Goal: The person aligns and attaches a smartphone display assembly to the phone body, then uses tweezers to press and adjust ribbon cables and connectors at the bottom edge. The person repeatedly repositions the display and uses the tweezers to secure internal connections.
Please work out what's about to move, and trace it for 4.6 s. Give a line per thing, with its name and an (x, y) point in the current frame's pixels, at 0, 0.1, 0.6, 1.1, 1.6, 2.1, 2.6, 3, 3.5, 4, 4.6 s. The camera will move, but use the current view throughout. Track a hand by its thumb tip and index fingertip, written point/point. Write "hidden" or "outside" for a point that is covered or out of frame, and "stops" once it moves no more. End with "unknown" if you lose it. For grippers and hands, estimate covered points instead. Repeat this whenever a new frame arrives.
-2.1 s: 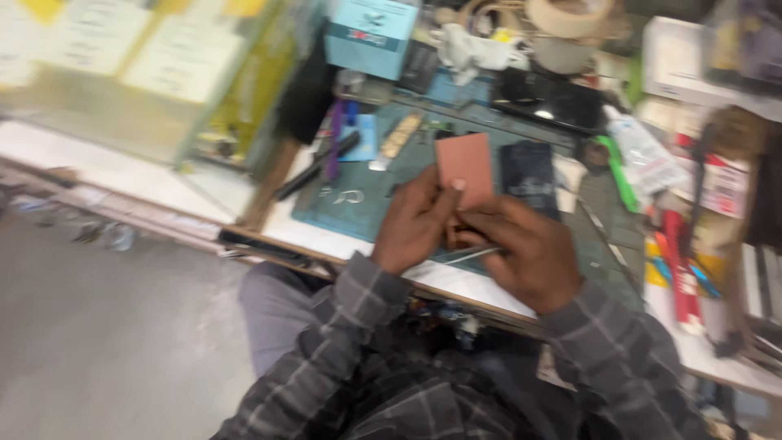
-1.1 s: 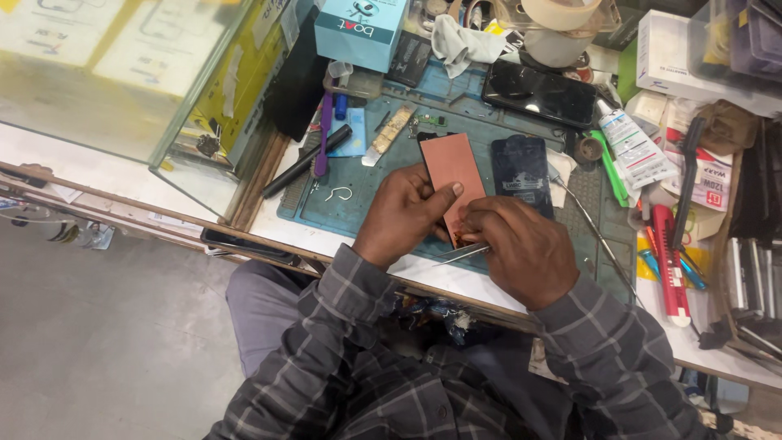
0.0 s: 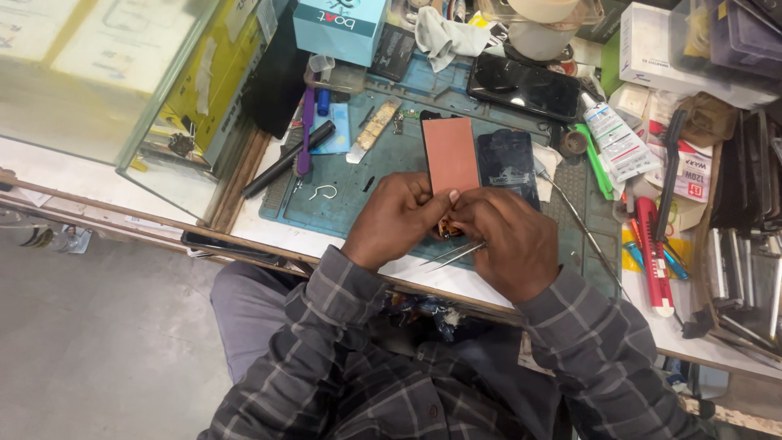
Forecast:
copper-backed phone display assembly: (452, 166) (449, 165) (446, 165) (443, 161) (445, 162) (440, 161) (421, 146) (421, 147) (428, 143) (432, 150) (438, 154)
metal tweezers: (466, 251) (465, 252) (466, 254) (473, 250) (467, 252) (470, 254) (469, 258) (497, 252) (500, 198) (530, 204) (544, 193)
left hand: (457, 192)/(456, 206) (455, 190)/(458, 203) (453, 189)/(452, 200) (448, 182)/(452, 200) (448, 183)/(450, 198) (442, 181)/(443, 198) (424, 166)/(433, 179) (428, 170)/(437, 171) (438, 190)/(437, 172) (441, 189)/(430, 151) (442, 183)/(420, 134)
right hand: (462, 221)/(463, 217) (463, 221)/(461, 217) (462, 223)/(463, 218) (454, 225)/(454, 202) (472, 225)/(456, 213) (463, 221)/(464, 217) (463, 238)/(452, 222) (457, 234)/(472, 213) (470, 216)/(480, 168) (481, 215)/(481, 194) (491, 203)/(483, 183)

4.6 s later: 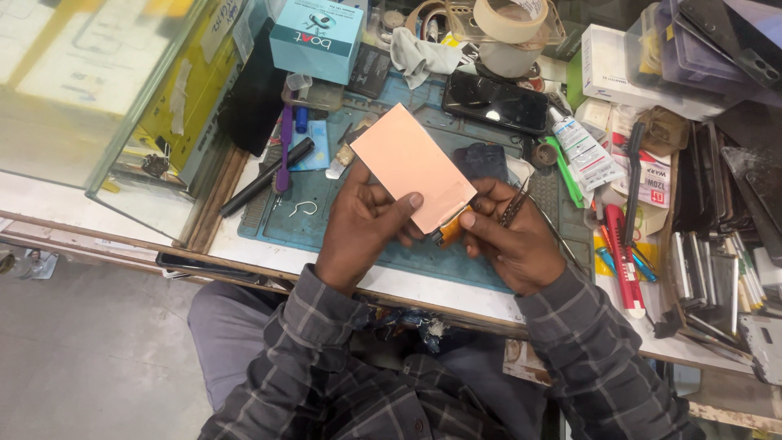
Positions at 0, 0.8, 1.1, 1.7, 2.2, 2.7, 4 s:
copper-backed phone display assembly: (413, 169) (420, 179) (423, 176) (417, 177) (424, 183) (418, 184) (448, 208)
metal tweezers: (514, 204) (518, 194) (510, 194) (484, 197) (491, 195) (487, 195) (543, 168)
left hand: (417, 197)/(395, 150) (432, 218)/(417, 163) (414, 200)/(380, 135) (365, 170)/(385, 167) (357, 168)/(368, 172) (402, 196)/(411, 194) (339, 183)/(418, 186)
right hand: (465, 215)/(457, 195) (474, 212)/(461, 185) (467, 218)/(456, 199) (463, 214)/(459, 203) (473, 210)/(471, 204) (464, 214)/(464, 188) (508, 183)/(504, 182)

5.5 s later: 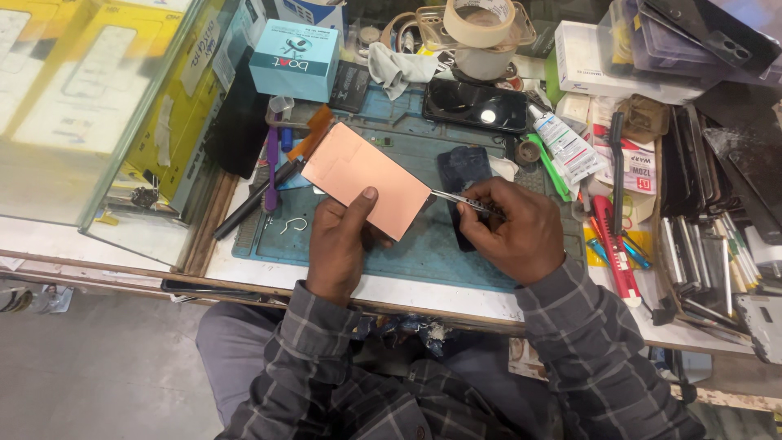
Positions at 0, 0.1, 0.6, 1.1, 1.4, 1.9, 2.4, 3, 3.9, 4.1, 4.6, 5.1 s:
copper-backed phone display assembly: (367, 180) (366, 180) (359, 176) (358, 177) (357, 177) (355, 175) (345, 173) (345, 171) (351, 174) (358, 175) (389, 201) (386, 204)
metal tweezers: (466, 202) (465, 203) (455, 212) (455, 212) (454, 212) (451, 211) (439, 209) (439, 217) (439, 218) (465, 206) (482, 193) (545, 137)
left hand: (369, 190)/(389, 208) (369, 190)/(388, 208) (369, 185)/(389, 199) (377, 188)/(394, 202) (377, 187)/(396, 204) (373, 184)/(393, 201) (370, 190)/(373, 187) (364, 186)/(373, 198) (371, 188)/(384, 198) (378, 194)/(382, 188) (400, 211)/(395, 178) (393, 198)/(392, 176)
right hand: (462, 207)/(472, 198) (459, 209)/(470, 199) (448, 218)/(456, 206) (445, 218)/(454, 205) (446, 219)/(452, 207) (444, 216)/(448, 204) (442, 218)/(445, 203) (438, 225)/(443, 215) (433, 225)/(439, 212) (451, 208)/(455, 199) (473, 194)/(475, 169) (544, 157)/(556, 160)

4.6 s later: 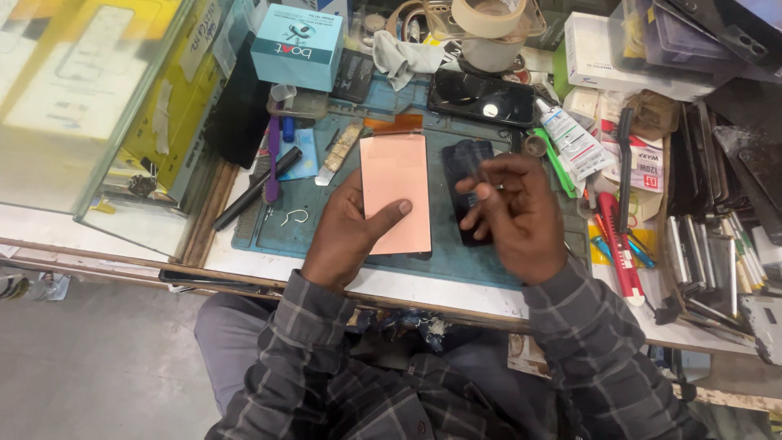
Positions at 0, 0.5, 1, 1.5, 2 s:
copper-backed phone display assembly: (396, 193) (392, 196) (392, 196) (391, 196) (413, 210)
metal tweezers: (491, 187) (557, 132) (525, 167) hidden hidden
black printed screen protector sheet: (469, 181) (469, 181) (469, 181) (502, 153) (532, 134)
left hand: (407, 203)/(402, 170) (400, 191)/(399, 168) (400, 191)/(399, 169) (399, 190)/(398, 168) (416, 197)/(418, 179)
right hand: (482, 188)/(485, 163) (555, 152)/(567, 156) (518, 188)/(547, 188) (498, 182)/(507, 171) (485, 183)/(487, 169)

